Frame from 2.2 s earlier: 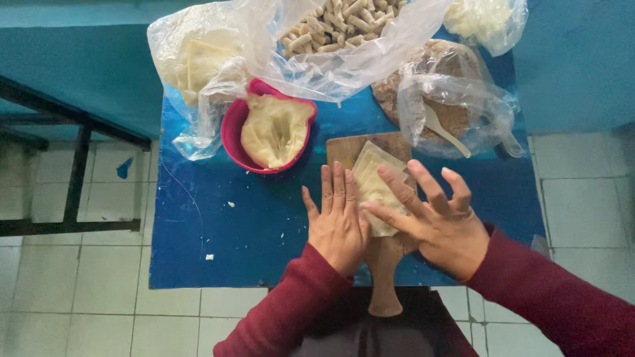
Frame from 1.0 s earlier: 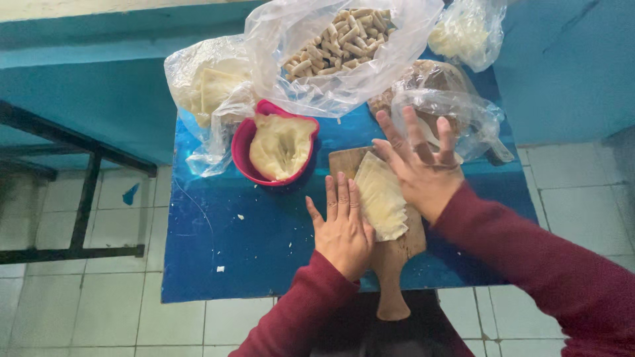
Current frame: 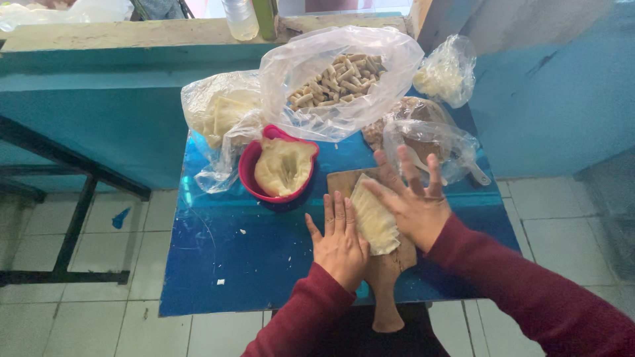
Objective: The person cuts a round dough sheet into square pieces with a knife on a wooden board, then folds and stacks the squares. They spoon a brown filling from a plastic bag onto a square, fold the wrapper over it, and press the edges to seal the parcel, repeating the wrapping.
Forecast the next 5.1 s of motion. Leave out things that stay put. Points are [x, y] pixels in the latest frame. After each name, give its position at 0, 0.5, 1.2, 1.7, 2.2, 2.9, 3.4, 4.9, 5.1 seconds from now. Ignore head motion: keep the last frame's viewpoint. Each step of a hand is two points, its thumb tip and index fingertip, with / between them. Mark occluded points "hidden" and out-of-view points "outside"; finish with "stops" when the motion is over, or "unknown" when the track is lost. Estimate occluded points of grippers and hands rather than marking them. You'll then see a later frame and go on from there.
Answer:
cream plastic spoon: [421, 166] [421, 166] [421, 166] [421, 166] [421, 166] [421, 166] [421, 166] [437, 156] [427, 152]
left hand: [361, 239]/[345, 199] [360, 241]/[345, 200] [363, 240]/[346, 199] [365, 236]/[354, 202] [369, 236]/[353, 201] [376, 238]/[358, 200] [378, 239]/[357, 198] [357, 239]/[346, 233] [358, 240]/[346, 233]
right hand: [391, 198]/[368, 178] [394, 247]/[368, 222] [401, 188]/[376, 168] [323, 194]/[283, 173] [338, 197]/[309, 186] [332, 204]/[309, 188] [310, 230]/[297, 220] [467, 157]/[456, 154] [443, 152]/[437, 149]

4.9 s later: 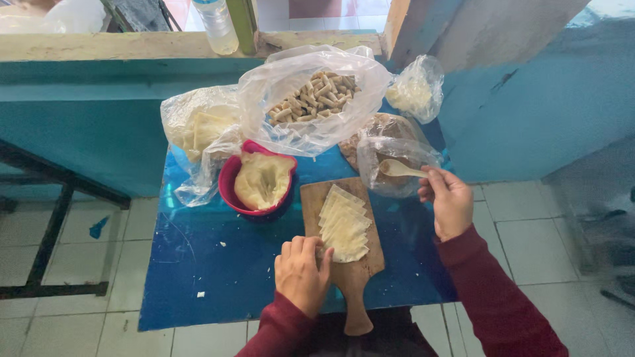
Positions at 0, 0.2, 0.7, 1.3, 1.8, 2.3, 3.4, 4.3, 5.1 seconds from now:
cream plastic spoon: [405, 171] [396, 167] [411, 173] [405, 167] [399, 162] [417, 166] [363, 253] [400, 184] [399, 183]
left hand: [331, 251]/[320, 245] [332, 252]/[321, 245] [332, 255]/[321, 247] [331, 256]/[321, 252] [334, 257]/[326, 254] [334, 257]/[327, 243] [333, 256]/[326, 235] [340, 258]/[341, 233] [341, 259]/[342, 235]
right hand: [432, 171]/[423, 168] [411, 167]/[406, 164] [438, 175]/[430, 172] [403, 171]/[397, 156] [414, 161]/[411, 156] [443, 168]/[434, 166] [400, 278]/[383, 265] [410, 193]/[416, 187] [364, 254]/[366, 246]

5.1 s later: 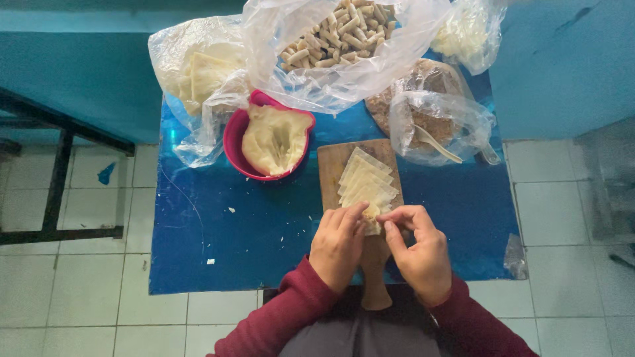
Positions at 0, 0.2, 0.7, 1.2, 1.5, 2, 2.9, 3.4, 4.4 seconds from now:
thin dough wrapper: [372, 219] [371, 223] [368, 224] [369, 216] [367, 212] [366, 212] [367, 208] [367, 205] [364, 202]
left hand: [361, 228]/[364, 203] [360, 230]/[367, 212] [355, 243]/[365, 223] [361, 223]/[360, 220] [357, 218]/[353, 210] [351, 226]/[356, 217] [349, 210]/[355, 206] stops
right hand: [388, 224]/[391, 216] [380, 226]/[388, 213] [389, 241]/[375, 224] [373, 221]/[378, 217] [373, 216]/[381, 207] [373, 222]/[368, 213] [379, 213]/[374, 207] stops

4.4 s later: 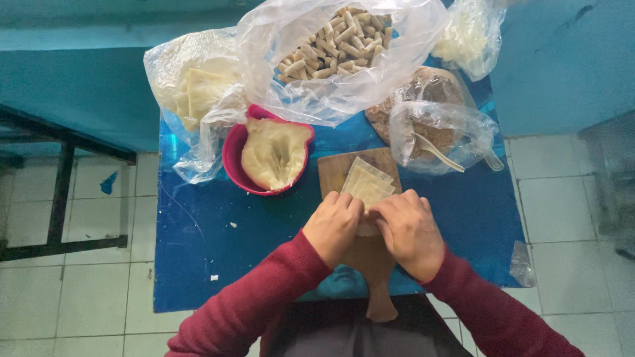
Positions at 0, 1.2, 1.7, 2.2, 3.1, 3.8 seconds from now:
cream plastic spoon: [438, 153] [438, 153] [438, 153] [439, 147] [441, 137] [456, 147]
thin dough wrapper: [366, 214] [368, 216] [379, 211] hidden hidden hidden
left hand: [352, 225]/[355, 217] [355, 230]/[357, 224] [366, 259]/[382, 256] outside [353, 233]/[346, 223] [356, 228]/[346, 225]
right hand: [377, 222]/[374, 214] [377, 223]/[374, 216] [370, 217]/[371, 206] [398, 136]/[414, 101] [461, 137]/[459, 136] [475, 150]/[474, 146]

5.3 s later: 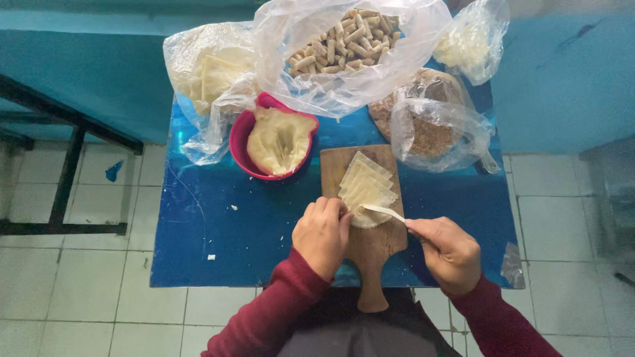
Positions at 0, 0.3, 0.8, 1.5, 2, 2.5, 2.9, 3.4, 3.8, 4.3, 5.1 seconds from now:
cream plastic spoon: [386, 211] [383, 215] [451, 152] [436, 153] stops
left hand: [350, 216]/[343, 213] [351, 216]/[347, 214] [356, 218]/[353, 214] [355, 222]/[367, 197] [360, 218]/[367, 200] [351, 230]/[363, 215] [351, 224]/[364, 212] [360, 218]/[362, 212] [358, 214]/[358, 212] [363, 219]/[359, 213] [355, 214]/[356, 208]
right hand: [421, 234]/[410, 220] [424, 239]/[409, 225] [467, 170]/[475, 166] [386, 220]/[391, 216] [383, 215]/[394, 199] [383, 229]/[376, 215] [380, 217]/[378, 207] [379, 212]/[375, 200] [375, 220]/[375, 199] [375, 217]/[375, 205] [375, 211]/[380, 205]

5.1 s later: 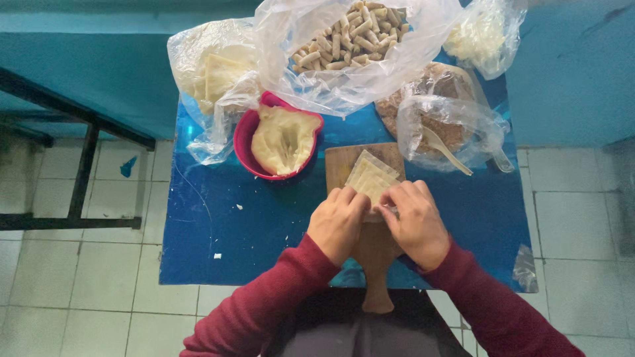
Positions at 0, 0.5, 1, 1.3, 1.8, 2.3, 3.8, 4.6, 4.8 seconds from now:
cream plastic spoon: [446, 152] [446, 152] [446, 152] [446, 152] [446, 152] [446, 152] hidden [442, 144] [438, 130]
thin dough wrapper: [374, 209] [373, 208] [372, 206] [371, 201] [372, 197] [372, 192] hidden [348, 91] [350, 93]
left hand: [361, 214]/[363, 207] [361, 215]/[363, 207] [364, 213]/[364, 206] [359, 206]/[363, 199] [358, 208]/[362, 197] [359, 205]/[360, 195] [351, 209]/[363, 190] [341, 135]/[351, 115] [345, 82]/[347, 79]
right hand: [382, 210]/[387, 204] [383, 211]/[381, 206] [383, 211]/[379, 203] [384, 205]/[381, 200] [383, 202]/[380, 195] [381, 198]/[379, 191] [382, 103]/[388, 82] [458, 160]/[463, 149] [449, 139]/[452, 129]

